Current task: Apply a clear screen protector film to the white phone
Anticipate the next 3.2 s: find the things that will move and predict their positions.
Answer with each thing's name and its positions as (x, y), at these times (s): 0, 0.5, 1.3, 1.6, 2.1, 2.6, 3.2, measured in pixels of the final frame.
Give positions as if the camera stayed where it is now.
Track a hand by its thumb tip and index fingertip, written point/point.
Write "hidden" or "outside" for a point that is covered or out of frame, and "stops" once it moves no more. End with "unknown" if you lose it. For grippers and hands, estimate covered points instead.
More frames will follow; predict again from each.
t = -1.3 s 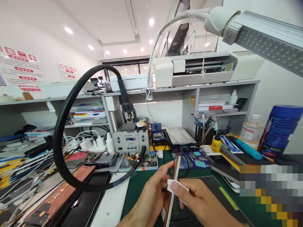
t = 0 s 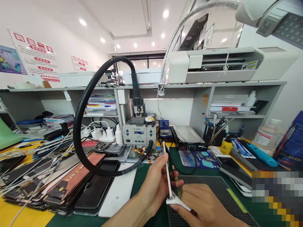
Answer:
white smartphone: (168, 170) (163, 166) (172, 174) (177, 179) (179, 188) (190, 198) (188, 192)
small white cleaning wipe: (177, 201) (178, 196) (187, 176) (193, 160) (198, 159) (189, 162) (184, 167)
left hand: (165, 154)/(171, 161) (157, 150)/(171, 155) (167, 154)/(182, 159) (170, 157)/(194, 172) (174, 161)/(200, 187) (181, 166)/(210, 196) (171, 158)/(202, 174)
right hand: (177, 204)/(186, 215) (174, 197)/(184, 210) (183, 172)/(194, 196) (190, 157)/(193, 168) (193, 155)/(198, 169) (187, 158)/(196, 172) (181, 167)/(195, 152)

